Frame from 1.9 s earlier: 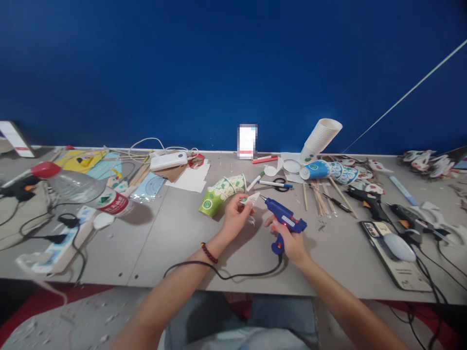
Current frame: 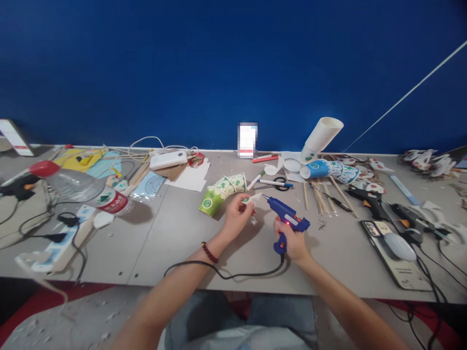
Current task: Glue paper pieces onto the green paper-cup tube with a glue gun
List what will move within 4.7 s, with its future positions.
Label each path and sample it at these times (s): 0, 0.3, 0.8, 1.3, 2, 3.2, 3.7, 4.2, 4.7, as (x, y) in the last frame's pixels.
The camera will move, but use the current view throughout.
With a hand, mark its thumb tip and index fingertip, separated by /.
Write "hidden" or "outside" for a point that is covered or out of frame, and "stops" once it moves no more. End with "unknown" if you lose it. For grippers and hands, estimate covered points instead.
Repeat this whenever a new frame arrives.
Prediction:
blue glue gun: (286, 214) (286, 214) (287, 215) (291, 230) (285, 246) (285, 207) (281, 212) (288, 209) (280, 211)
left hand: (255, 203)/(251, 200) (255, 203)/(251, 200) (255, 203)/(251, 200) (250, 201)/(244, 202) (252, 211)/(251, 210) (252, 200)/(251, 200) stops
right hand: (275, 220)/(281, 234) (275, 220)/(281, 235) (276, 222)/(280, 236) (275, 237)/(276, 231) (271, 242)/(269, 238) (275, 215)/(272, 219) (273, 219)/(265, 224) (280, 217)/(273, 225) (271, 219)/(264, 223)

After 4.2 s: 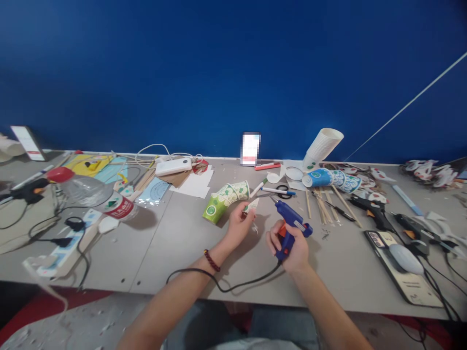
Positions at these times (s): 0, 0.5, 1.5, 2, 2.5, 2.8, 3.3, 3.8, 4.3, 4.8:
blue glue gun: (292, 218) (283, 219) stops
right hand: (284, 225)/(277, 234) (274, 227)/(268, 231) (274, 226)/(271, 234) (273, 226)/(271, 235) (273, 226)/(273, 238) (273, 226)/(274, 240) (273, 227)/(276, 241) (273, 229)/(276, 242) (270, 228)/(266, 231) (272, 228)/(269, 235)

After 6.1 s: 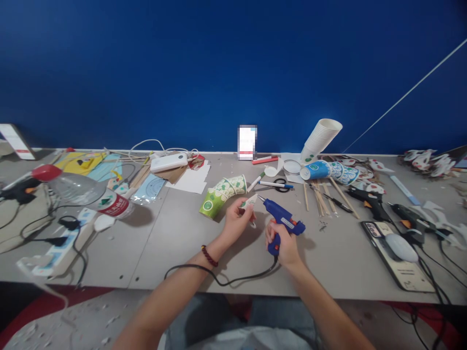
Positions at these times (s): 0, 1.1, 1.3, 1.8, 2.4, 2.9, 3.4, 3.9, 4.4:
blue glue gun: (282, 215) (280, 217) (280, 216) (281, 215) (282, 214) (281, 215) (281, 215) (281, 216) (284, 229)
right hand: (270, 224)/(274, 238) (269, 223)/(267, 226) (268, 222)/(267, 226) (270, 222)/(269, 229) (270, 223)/(271, 231) (270, 223)/(273, 235) (270, 223)/(274, 236) (270, 224)/(274, 236) (268, 235)/(268, 244)

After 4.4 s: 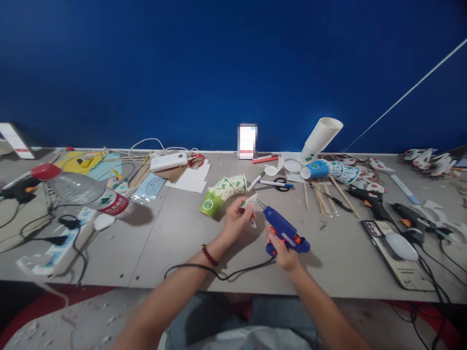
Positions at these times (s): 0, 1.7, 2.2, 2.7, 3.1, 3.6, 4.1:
blue glue gun: (284, 228) (311, 201) (377, 202) outside (290, 194) (284, 203) (277, 209)
small white and green paper piece: (250, 200) (248, 196) (226, 188) (194, 177) (249, 204) stops
left hand: (254, 204)/(253, 205) (248, 200)/(250, 201) (225, 178)/(225, 175) (193, 174)/(193, 177) (252, 206)/(249, 210) (251, 207)/(246, 208) (253, 207)/(249, 207)
right hand: (268, 234)/(268, 243) (298, 207)/(291, 209) unknown

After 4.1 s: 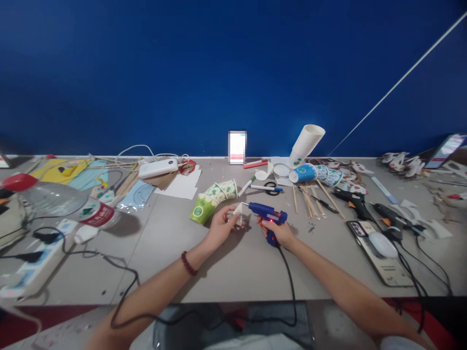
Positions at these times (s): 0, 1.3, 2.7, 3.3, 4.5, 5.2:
right hand: (261, 221)/(259, 223) (258, 222)/(266, 233) unknown

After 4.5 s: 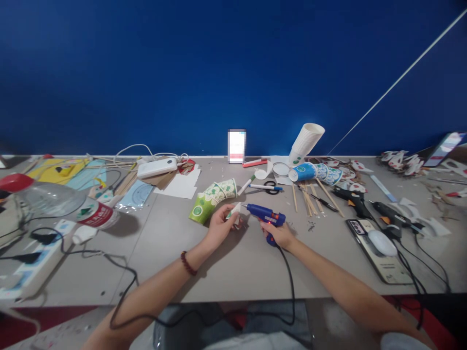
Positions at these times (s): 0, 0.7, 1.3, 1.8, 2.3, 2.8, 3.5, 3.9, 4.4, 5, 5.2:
blue glue gun: (266, 215) (265, 216) hidden hidden hidden (267, 214) (260, 226) (255, 226) (253, 230) (270, 214) (269, 213)

